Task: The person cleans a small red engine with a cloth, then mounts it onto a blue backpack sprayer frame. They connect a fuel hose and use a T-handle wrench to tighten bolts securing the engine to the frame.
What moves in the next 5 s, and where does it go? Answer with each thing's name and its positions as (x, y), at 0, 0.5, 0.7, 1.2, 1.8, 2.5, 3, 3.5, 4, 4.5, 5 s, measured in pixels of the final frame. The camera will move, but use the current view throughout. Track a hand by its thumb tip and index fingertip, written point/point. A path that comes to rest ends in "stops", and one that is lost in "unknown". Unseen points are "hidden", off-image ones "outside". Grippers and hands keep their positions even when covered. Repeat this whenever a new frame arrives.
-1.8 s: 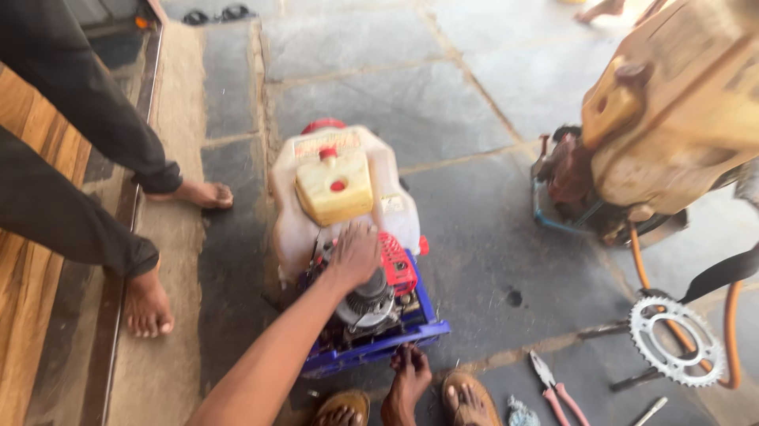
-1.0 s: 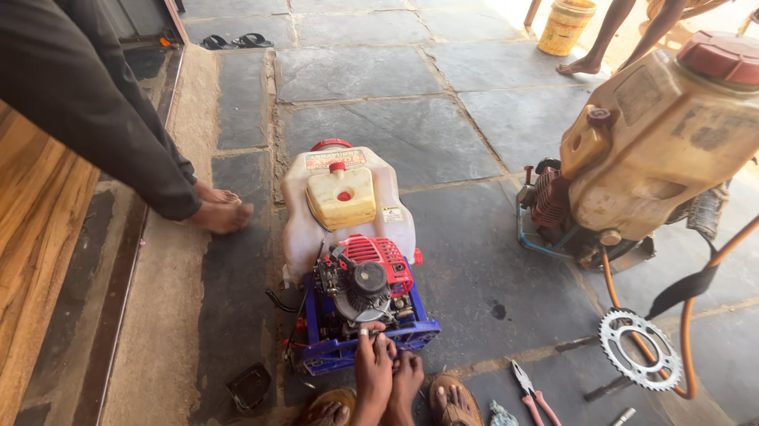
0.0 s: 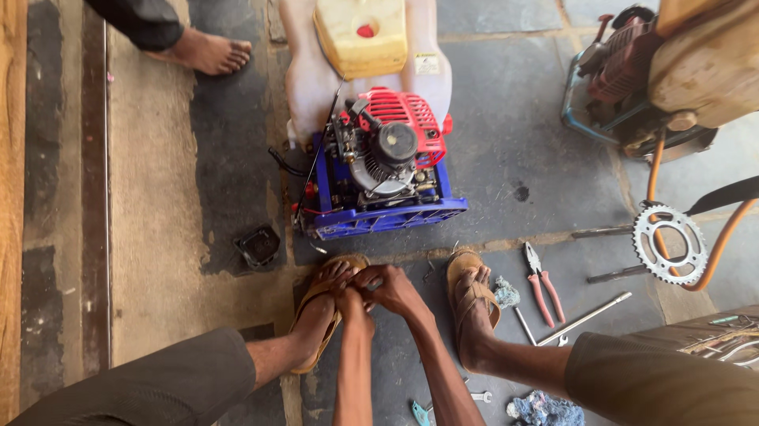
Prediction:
left hand: (349, 281)/(353, 270) (340, 273)/(340, 266) (333, 267)/(340, 264) (328, 263)/(331, 261) (319, 265)/(320, 264) (326, 270)/(319, 264) (322, 266)/(319, 261) stops
right hand: (363, 293)/(358, 283) (370, 257)/(367, 250) (375, 245)/(373, 240) (379, 231)/(382, 228) (378, 226)/(378, 226) (384, 233)/(385, 231) (374, 227)/(375, 226) (377, 223)/(380, 222) (380, 222)/(380, 222) (382, 223)/(373, 225) (376, 223)/(376, 224)

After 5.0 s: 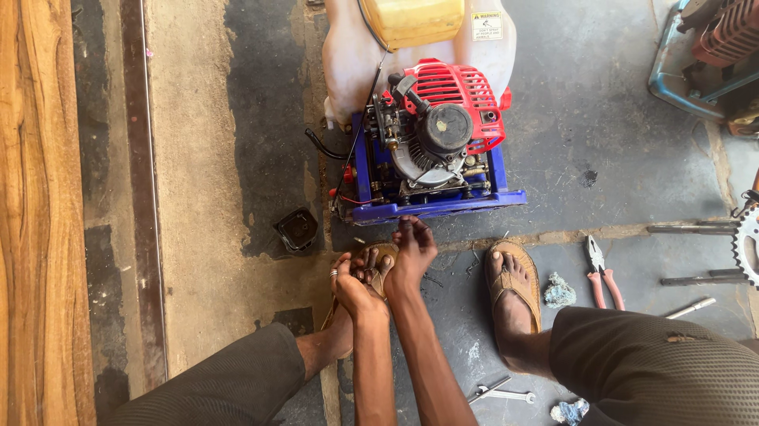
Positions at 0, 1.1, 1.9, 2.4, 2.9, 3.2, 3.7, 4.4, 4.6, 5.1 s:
left hand: (346, 260)/(347, 253) (354, 250)/(356, 249) (372, 244)/(372, 244) (375, 246)/(378, 243) (374, 243)/(378, 240) (372, 243)/(378, 241) (372, 245)/(379, 243) stops
right hand: (405, 219)/(405, 220) (410, 220)/(408, 221) (381, 251)/(381, 236) (418, 230)/(421, 225) (425, 215)/(424, 214) (429, 215)/(427, 213) (425, 215)/(425, 215) (423, 222)/(426, 213) (423, 218)/(425, 214) (425, 216)/(426, 215)

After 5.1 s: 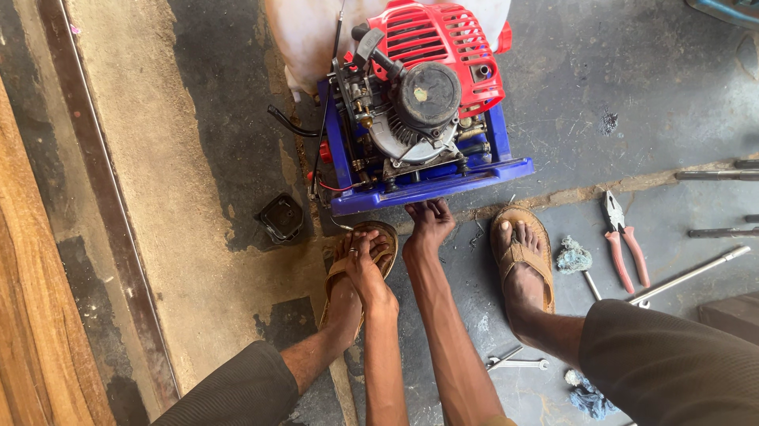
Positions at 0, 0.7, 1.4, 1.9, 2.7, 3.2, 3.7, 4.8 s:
left hand: (363, 237)/(375, 234) (363, 234)/(375, 231) (368, 234)/(372, 231) (371, 236)/(377, 233) (382, 231)/(393, 229) (413, 243)/(431, 239) (370, 243)/(394, 234) (383, 223)/(402, 220)
right hand: (421, 197)/(422, 197) (414, 202)/(409, 195) (404, 213)/(410, 193) (402, 215)/(420, 193) (426, 232)/(429, 217) (527, 246)/(525, 231) unknown

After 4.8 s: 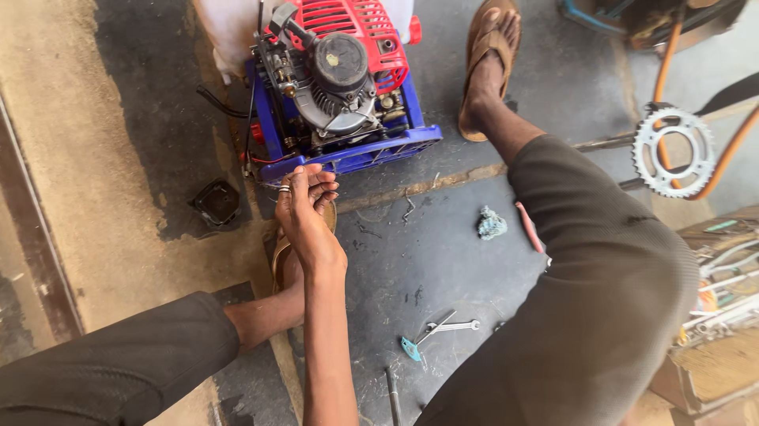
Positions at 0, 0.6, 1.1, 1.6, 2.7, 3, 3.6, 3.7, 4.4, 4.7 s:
metal T-handle socket wrench: hidden (582, 276) (424, 241) (422, 240) (404, 232) (411, 236) (406, 243) (407, 239) (401, 241) (405, 245)
left hand: (298, 170)/(318, 168) (343, 176)/(364, 178) (378, 182)/(392, 179) (381, 181)/(392, 177) (404, 210)/(405, 214) (405, 208)/(405, 213) (405, 205)/(405, 210) stops
right hand: (541, 238)/(534, 233) (471, 353)/(463, 344) (416, 312)/(419, 298) (416, 302)/(411, 295) (427, 341)/(438, 330) (438, 320)/(426, 321) (430, 339)/(441, 329) (428, 337)/(439, 329) (439, 320)/(421, 333) (428, 336)/(432, 335)

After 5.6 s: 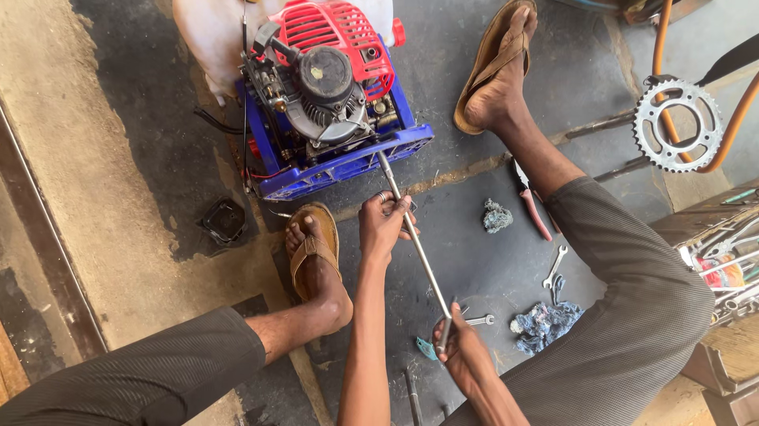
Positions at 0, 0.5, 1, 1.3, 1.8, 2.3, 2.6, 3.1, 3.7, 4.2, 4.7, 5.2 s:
metal T-handle socket wrench: (415, 239) (413, 239) (406, 237) (406, 238) (406, 239) (413, 244) (409, 244) (409, 237) (410, 239) (400, 249) (360, 261) (353, 252)
left hand: (408, 198)/(409, 206) (406, 199)/(407, 205) (404, 197)/(405, 204) (402, 197)/(403, 203) (402, 195)/(401, 200) (406, 198)/(406, 204) (405, 197)/(402, 203) (404, 193)/(401, 200) (405, 193)/(401, 200) (375, 188)/(383, 192) (324, 192)/(340, 191) (319, 187)/(335, 186)
right hand: (456, 308)/(438, 327) (452, 312)/(433, 332) (428, 336)/(441, 318) (448, 315)/(435, 317) (434, 333)/(437, 319) (432, 331)/(451, 316) (450, 312)/(424, 329) (409, 315)/(437, 284) (435, 287)/(434, 304) (428, 313)/(421, 333) (376, 327)/(384, 327) (360, 329)/(376, 311)

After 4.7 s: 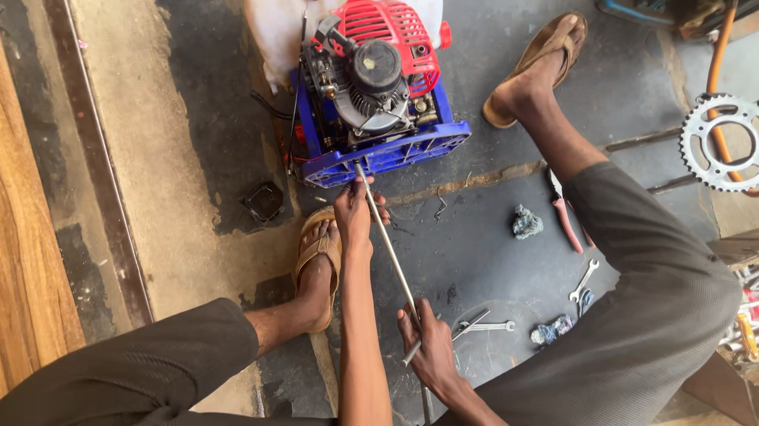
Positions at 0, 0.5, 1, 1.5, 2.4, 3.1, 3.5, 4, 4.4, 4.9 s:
left hand: (360, 181)/(374, 182) (355, 176)/(370, 177) (355, 174)/(370, 177) (387, 230)/(396, 231) (391, 233)/(391, 236) (398, 235)/(397, 237) (399, 234)/(397, 237) (394, 233)/(393, 236) stops
right hand: (401, 313)/(409, 315) (385, 314)/(401, 300) (383, 314)/(402, 297) (429, 291)/(395, 305) (416, 346)/(433, 330) (431, 331)/(422, 354) (421, 344)/(438, 319) (419, 338)/(425, 338) (428, 332)/(426, 342) (431, 313)/(410, 340)

